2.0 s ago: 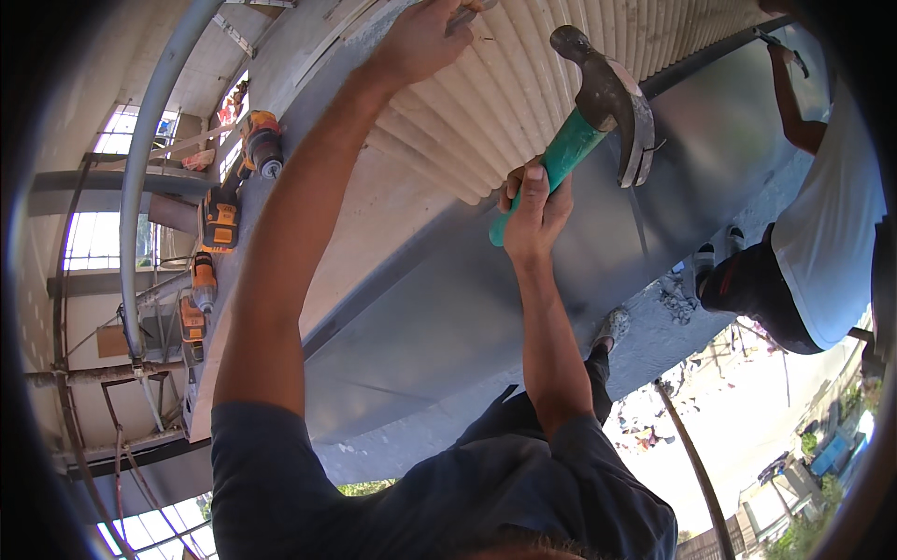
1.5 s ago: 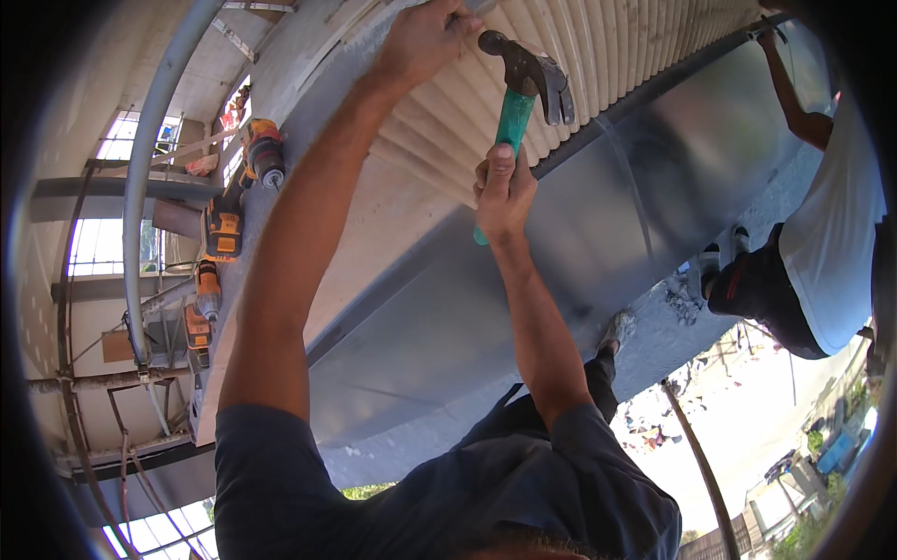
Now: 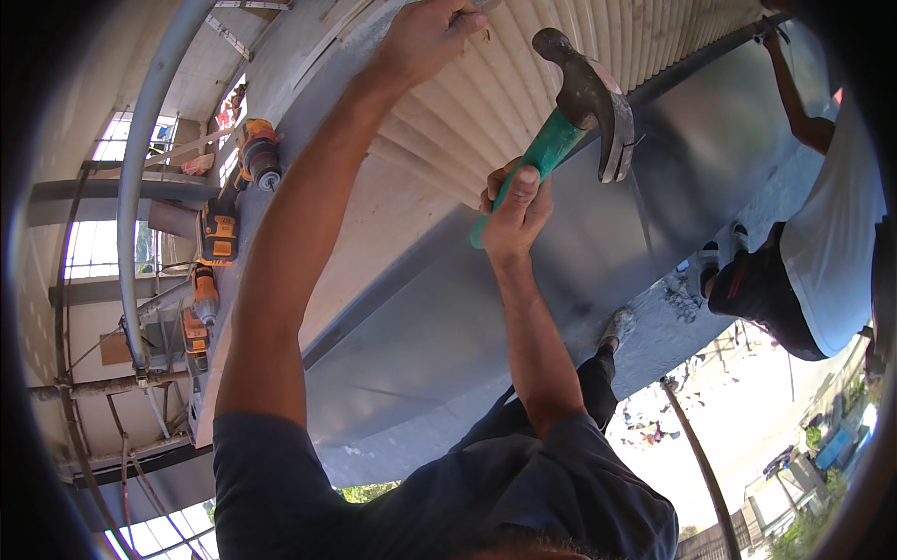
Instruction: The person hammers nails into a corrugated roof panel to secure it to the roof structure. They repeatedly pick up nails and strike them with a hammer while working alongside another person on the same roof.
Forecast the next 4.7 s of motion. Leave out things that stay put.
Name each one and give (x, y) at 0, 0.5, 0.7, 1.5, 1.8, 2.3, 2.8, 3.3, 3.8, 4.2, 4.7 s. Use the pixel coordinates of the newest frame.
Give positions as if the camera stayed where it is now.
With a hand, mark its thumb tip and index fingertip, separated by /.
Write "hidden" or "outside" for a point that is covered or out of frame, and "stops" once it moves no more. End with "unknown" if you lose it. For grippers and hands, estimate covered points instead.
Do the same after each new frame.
claw hammer with green handle: (559, 133) (609, 83) (618, 63) (546, 64) (549, 74) (541, 85) (542, 97) (547, 90) (561, 70) (543, 88) (530, 104)
left hand: (479, 21)/(465, 25) (481, 23)/(480, 19) (477, 33)/(472, 20) (501, 50)/(474, 10) (497, 54)/(474, 13) (493, 59)/(475, 11) stops
right hand: (530, 169)/(506, 174) (595, 113)/(582, 117) (583, 75)/(597, 62) (505, 72)/(550, 28) (513, 82)/(544, 45) (515, 89)/(540, 55) (511, 96)/(538, 71) (508, 93)/(531, 72) (523, 67)/(550, 55) (513, 88)/(542, 75) (503, 105)/(537, 77)

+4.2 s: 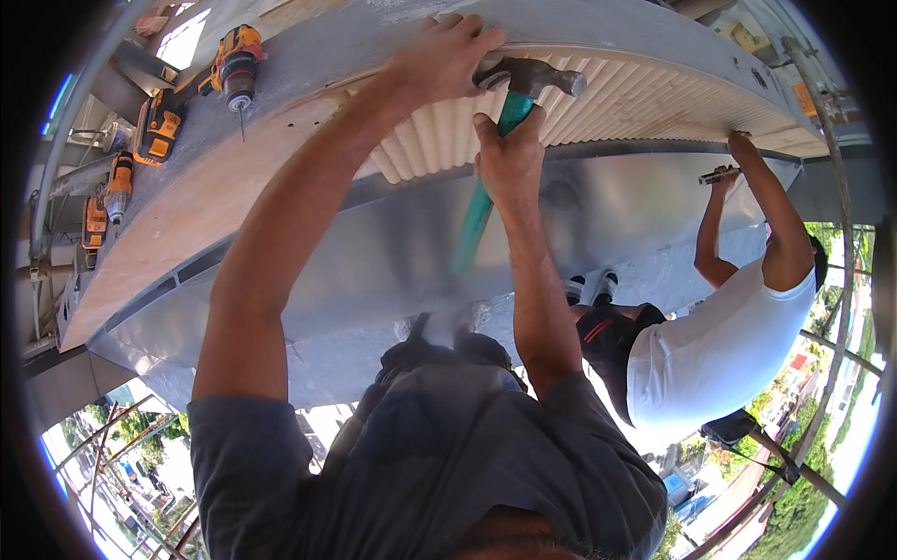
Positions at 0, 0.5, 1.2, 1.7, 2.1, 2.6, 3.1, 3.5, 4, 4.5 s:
claw hammer with green handle: (507, 129) (488, 131) (522, 132) (541, 174) (539, 174) (516, 199) (537, 199) (544, 168) (532, 139) (555, 155)
left hand: (478, 85)/(492, 41) (482, 85)/(488, 44) (474, 85)/(483, 46) (476, 74)/(477, 40) (478, 80)/(485, 75) (476, 79)/(483, 79) (447, 60)/(461, 31) (471, 72)/(489, 44) (480, 75)/(500, 52) (489, 77)/(506, 54)
right hand: (484, 117)/(513, 118) (466, 122)/(507, 112) (500, 113)/(525, 110) (544, 175)/(523, 178) (551, 155)/(527, 163) (523, 172)/(505, 186) (519, 172)/(498, 165) (526, 147)/(559, 127) (509, 120)/(542, 108) (521, 133)/(548, 108)

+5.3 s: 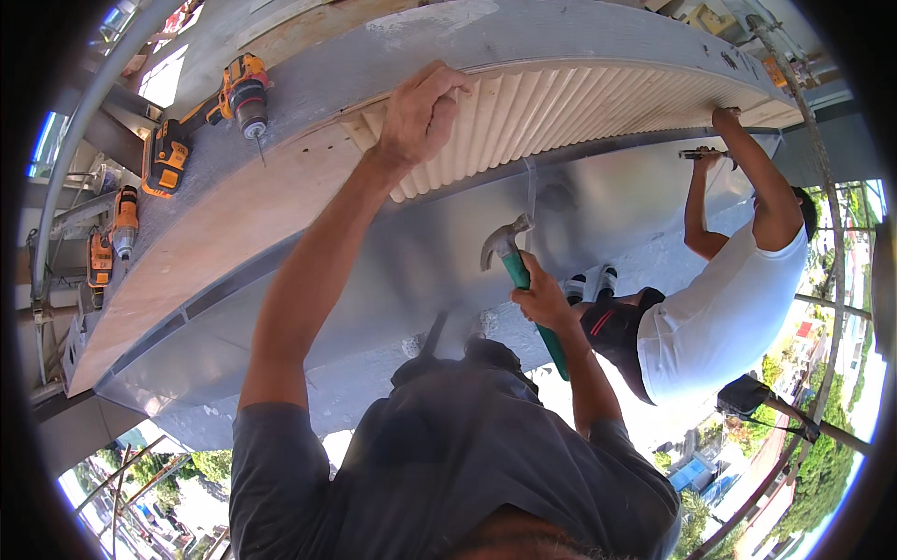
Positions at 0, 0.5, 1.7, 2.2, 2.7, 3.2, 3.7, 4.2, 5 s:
claw hammer with green handle: (530, 287) (524, 339) (456, 350) (455, 297) (506, 188) (500, 167) (520, 179) (488, 188) (502, 163)
left hand: (447, 97)/(463, 84) (417, 344)/(416, 333) (475, 75)/(493, 82) (482, 87)/(493, 85) (489, 86)/(495, 77) (487, 88)/(487, 79) (487, 88)/(491, 79) (488, 86)/(500, 59) (486, 86)/(501, 50)
right hand: (513, 293)/(516, 253) (516, 339)/(520, 309) (453, 344)/(458, 334) (447, 303)/(450, 276) (524, 195)/(496, 162) (519, 167)/(490, 145) (534, 196)/(503, 160) (480, 223)/(449, 212) (503, 196)/(464, 193)

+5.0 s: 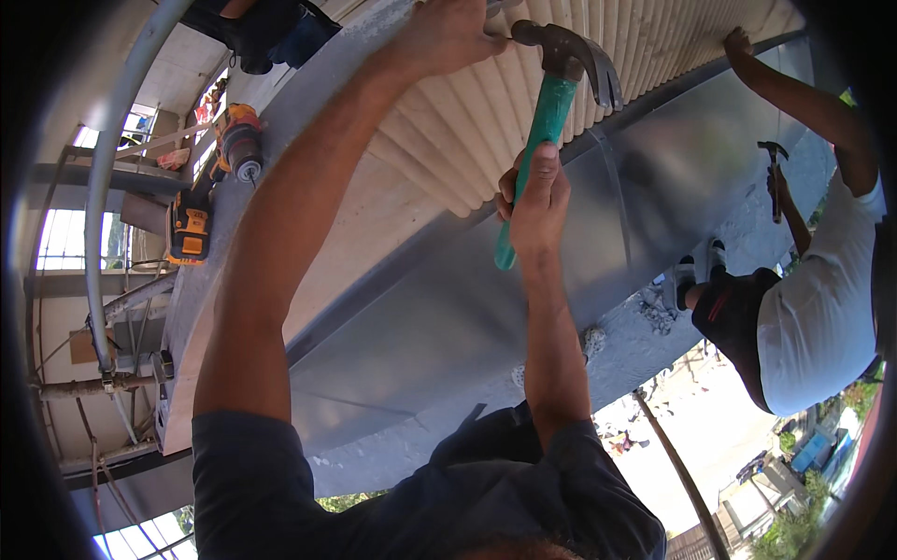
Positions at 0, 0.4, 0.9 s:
right hand: (566, 150)/(520, 168) (545, 147)/(506, 166) (556, 161)/(510, 165)

